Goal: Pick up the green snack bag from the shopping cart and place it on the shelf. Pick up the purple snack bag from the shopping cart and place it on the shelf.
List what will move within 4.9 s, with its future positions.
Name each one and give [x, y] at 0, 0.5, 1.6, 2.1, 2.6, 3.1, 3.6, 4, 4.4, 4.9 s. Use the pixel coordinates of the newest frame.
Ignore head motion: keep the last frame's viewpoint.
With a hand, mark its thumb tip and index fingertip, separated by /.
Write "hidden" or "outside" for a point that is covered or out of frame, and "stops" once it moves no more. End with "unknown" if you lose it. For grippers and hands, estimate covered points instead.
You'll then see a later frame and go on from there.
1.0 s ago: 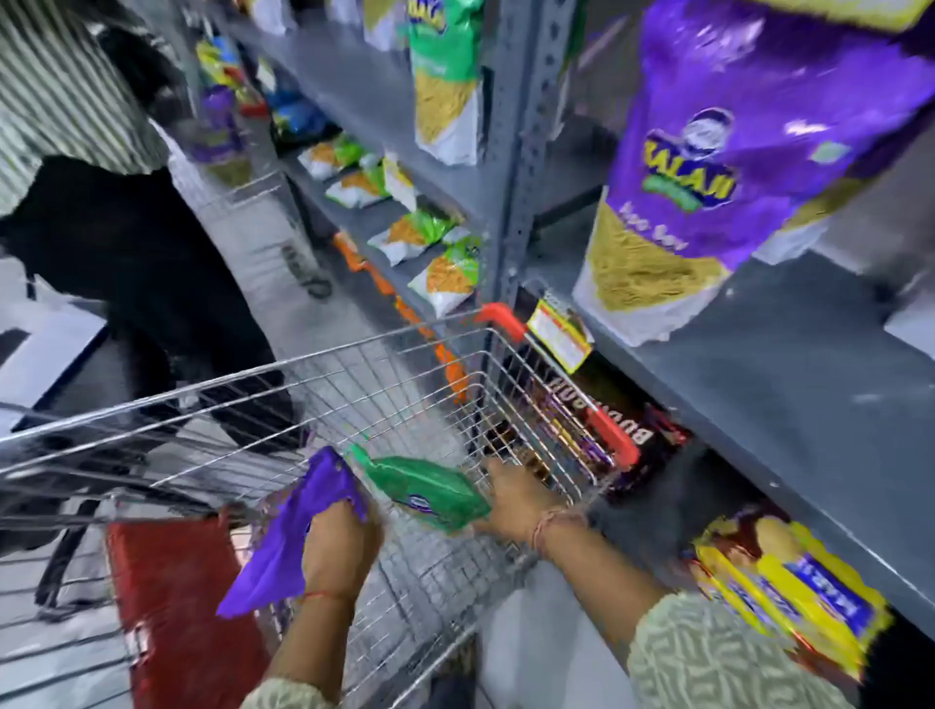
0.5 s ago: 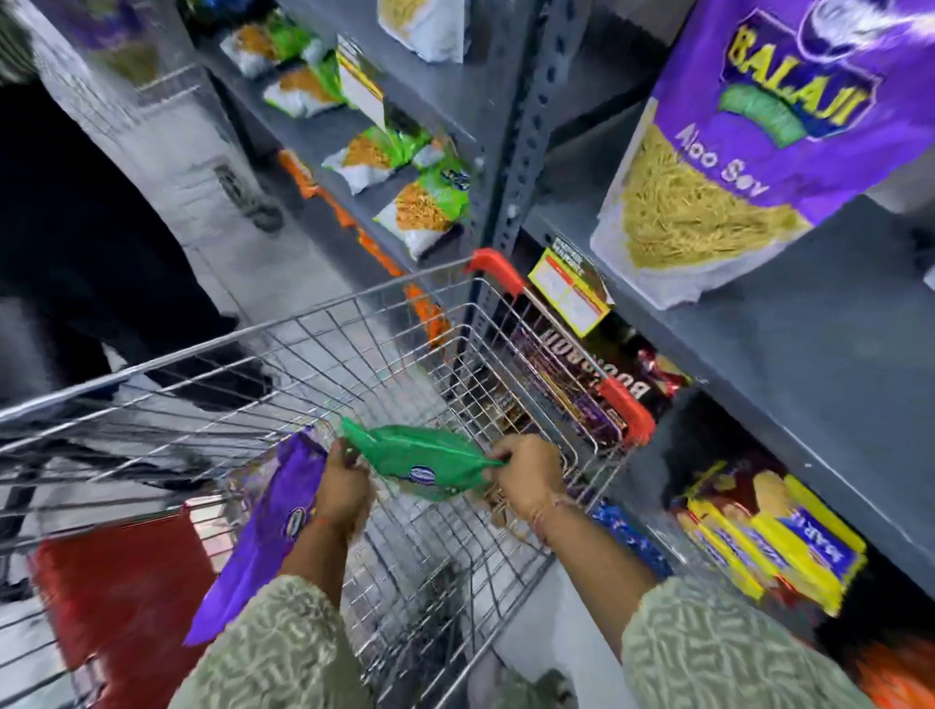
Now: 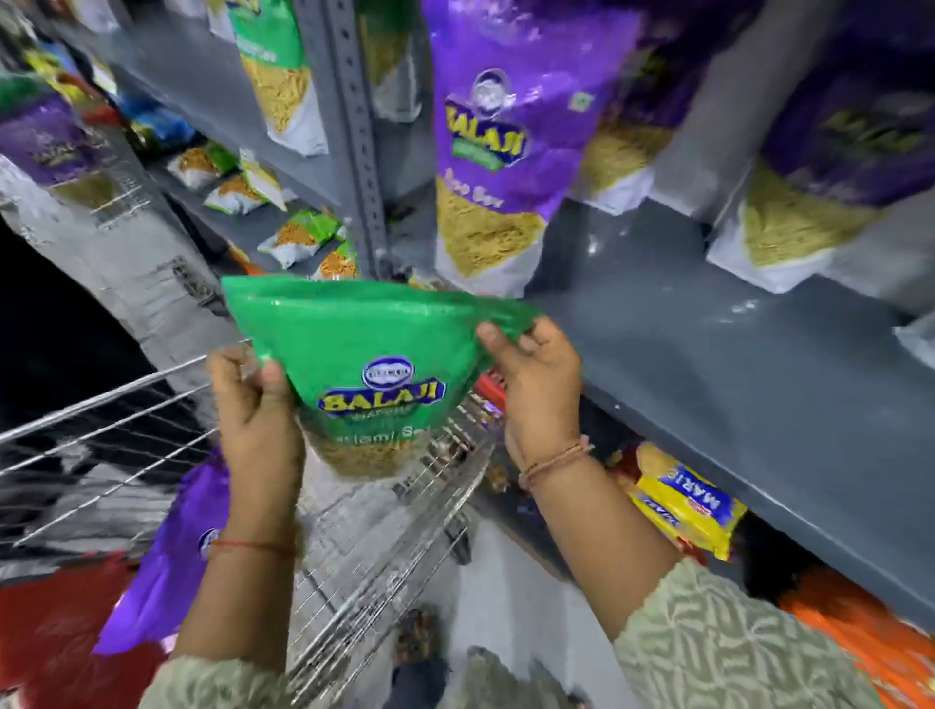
green Balaji Ratlami Sev bag: [380, 380] outside outside outside stops
purple Balaji Aloo Sev bag: [178, 556] [178, 556] [178, 556] [178, 556] [178, 556] [207, 545] [311, 343] [741, 231] [851, 216] [810, 224]
left hand: [275, 357]/[273, 358] [837, 242]/[867, 250] outside [580, 401]/[602, 419] [294, 588]/[287, 601] [255, 581]/[244, 586] [321, 432]/[303, 410] [632, 307]/[572, 314] [723, 285]/[718, 257] [685, 347]/[686, 286]
right hand: [470, 331]/[482, 316] outside outside [684, 470]/[715, 455] [297, 523]/[310, 467] [261, 523]/[259, 501] [365, 401]/[368, 377] [696, 322]/[710, 332] [808, 288]/[828, 299] [738, 344]/[792, 326]

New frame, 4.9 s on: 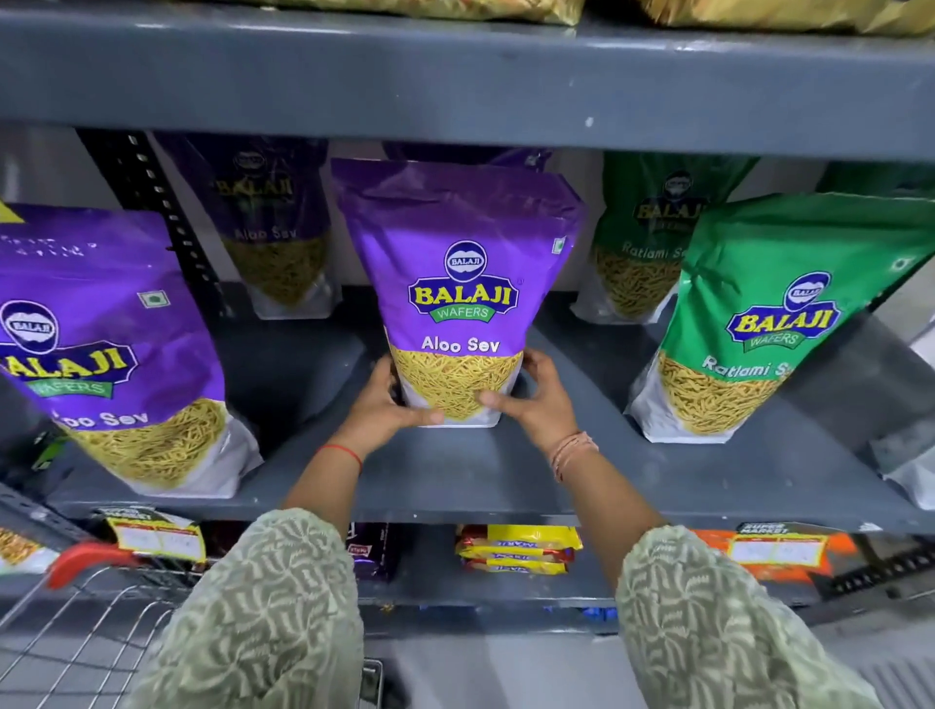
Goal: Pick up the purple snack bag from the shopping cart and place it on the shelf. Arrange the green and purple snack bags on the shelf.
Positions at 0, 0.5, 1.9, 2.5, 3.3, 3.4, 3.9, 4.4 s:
green Balaji Ratlami Sev bag: [774, 322] [774, 322] [738, 317] [764, 380] [807, 381] stops
purple Balaji Aloo Sev bag: [460, 295] [451, 347] [398, 359] stops
green Balaji Ratlami Sev bag: [915, 471] [915, 471] [915, 471] [915, 471] [915, 471] [915, 471] outside outside
left hand: [442, 422]/[417, 359] [410, 490]/[392, 431] [656, 445]/[628, 402] [672, 507]/[633, 457] outside/[873, 438] outside/[872, 436] [925, 509]/[870, 438] [675, 571]/[647, 527]
right hand: [478, 398]/[507, 357] [487, 483]/[501, 445] [716, 446]/[724, 411] [739, 500]/[743, 459] outside outside outside [705, 571]/[716, 529]

